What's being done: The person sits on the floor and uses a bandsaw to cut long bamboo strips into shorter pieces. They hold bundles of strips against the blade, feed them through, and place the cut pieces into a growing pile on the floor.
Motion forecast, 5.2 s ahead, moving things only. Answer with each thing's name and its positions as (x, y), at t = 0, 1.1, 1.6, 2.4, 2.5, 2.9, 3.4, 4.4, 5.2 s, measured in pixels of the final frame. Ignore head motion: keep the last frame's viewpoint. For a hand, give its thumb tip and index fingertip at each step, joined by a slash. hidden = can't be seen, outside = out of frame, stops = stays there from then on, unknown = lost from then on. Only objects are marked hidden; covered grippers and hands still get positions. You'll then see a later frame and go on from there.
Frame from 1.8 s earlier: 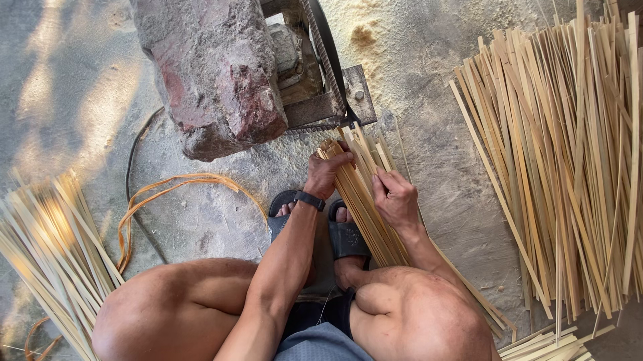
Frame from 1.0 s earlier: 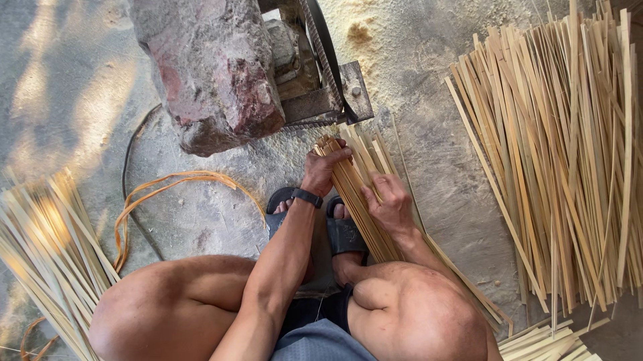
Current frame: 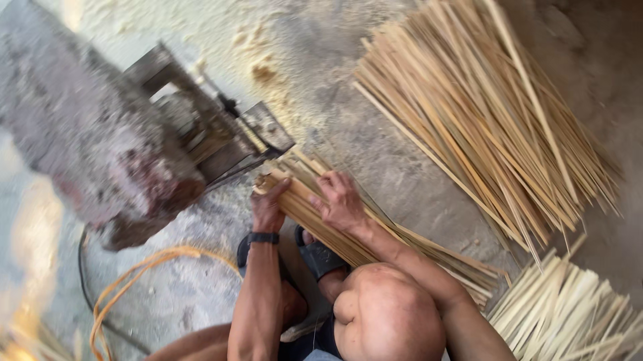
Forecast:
bundle of bamboo strips: (323, 229) (332, 214) (338, 215) (341, 219) (348, 217) (345, 219) (336, 215) (334, 220) (339, 219)
left hand: (286, 181)/(280, 173) (305, 167)/(300, 156) (312, 165)/(306, 154) (309, 167)/(309, 157) (318, 169)/(320, 159) (322, 167)/(320, 158) (311, 163)/(310, 159) (299, 174)/(300, 166) (308, 168)/(306, 162)
right hand: (313, 195)/(315, 182) (309, 146)/(314, 159) (338, 187)/(344, 174) (347, 170)/(346, 165) (350, 163)/(351, 159) (330, 153)/(330, 154) (339, 176)/(340, 172) (347, 180)/(351, 174) (356, 191)/(354, 180)

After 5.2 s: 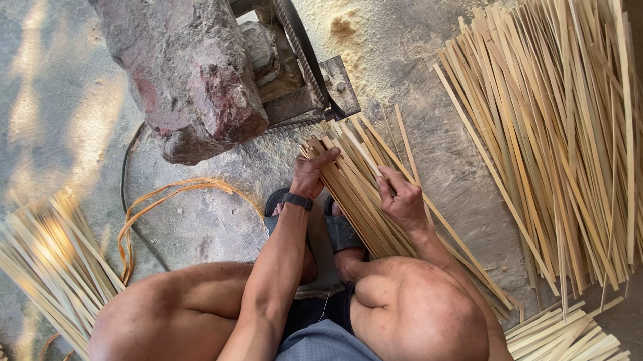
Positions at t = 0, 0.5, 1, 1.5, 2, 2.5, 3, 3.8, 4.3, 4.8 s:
left hand: (335, 152)/(333, 146) (336, 149)/(335, 142) (340, 150)/(338, 141) (338, 148)/(337, 144) (340, 152)/(333, 145) (342, 147)/(339, 142) (336, 147)/(335, 145) (341, 150)/(336, 140) (349, 156)/(347, 141) (340, 154)/(337, 147)
right hand: (381, 181)/(380, 170) (347, 140)/(349, 132) (366, 166)/(365, 159) (364, 152)/(362, 144) (356, 144)/(354, 139) (363, 174)/(363, 167) (347, 136)/(348, 127) (353, 147)/(352, 141) (362, 177)/(364, 170) (361, 182)/(365, 175)

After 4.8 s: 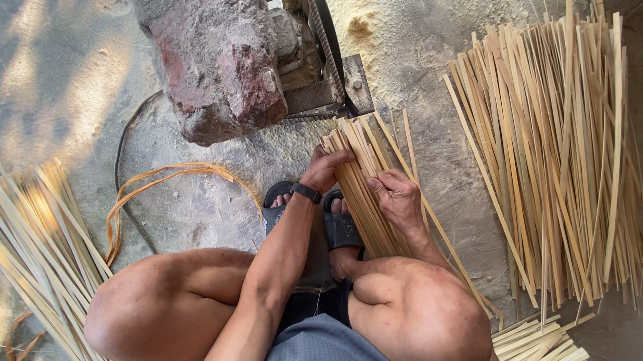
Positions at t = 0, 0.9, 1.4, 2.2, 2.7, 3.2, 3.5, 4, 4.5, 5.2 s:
right hand: (371, 181)/(375, 175) (354, 129)/(355, 130) (375, 157)/(375, 150) (369, 155)/(369, 146) (378, 168)/(380, 156) (378, 166)/(378, 156) (358, 135)/(359, 131) (373, 170)/(373, 162) (359, 134)/(361, 126) (360, 132)/(358, 130)

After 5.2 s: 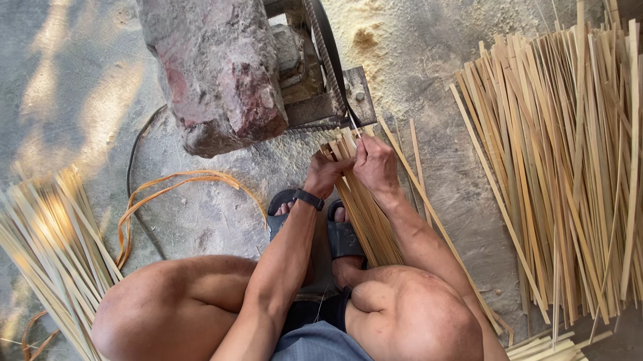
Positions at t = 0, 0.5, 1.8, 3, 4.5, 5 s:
right hand: (360, 142)/(359, 139) (369, 188)/(370, 179) (373, 176)/(374, 167) (360, 141)/(360, 137) (374, 187)/(376, 174) (378, 174)/(376, 163)

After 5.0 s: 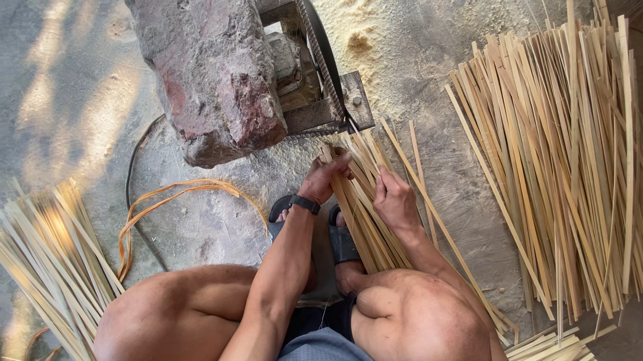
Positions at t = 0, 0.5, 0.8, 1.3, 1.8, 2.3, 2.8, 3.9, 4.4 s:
left hand: (344, 159)/(345, 154) (350, 169)/(349, 163) (355, 163)/(353, 156) (349, 163)/(350, 157) (353, 158)/(351, 154) (353, 160)/(352, 157) (363, 161)/(358, 157) (355, 161)/(355, 148) (351, 161)/(349, 155)
right hand: (378, 177)/(376, 166) (373, 166)/(372, 156) (372, 191)/(373, 181) (369, 164)/(372, 157) (376, 180)/(383, 170) (361, 151)/(362, 143) (371, 189)/(373, 177) (374, 172)/(374, 166) (380, 180)/(387, 168)

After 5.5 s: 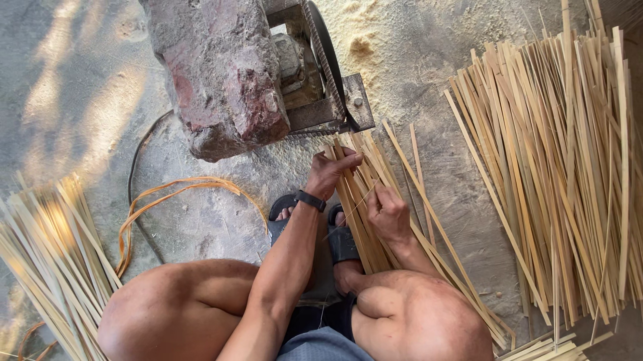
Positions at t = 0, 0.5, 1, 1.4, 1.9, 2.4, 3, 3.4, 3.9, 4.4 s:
right hand: (373, 190)/(373, 180) (363, 157)/(362, 162) (370, 167)/(371, 159) (378, 176)/(377, 169) (367, 189)/(369, 185) (373, 172)/(374, 164) (374, 193)/(385, 176) (365, 158)/(364, 158) (370, 199)/(372, 187) (375, 182)/(376, 174)

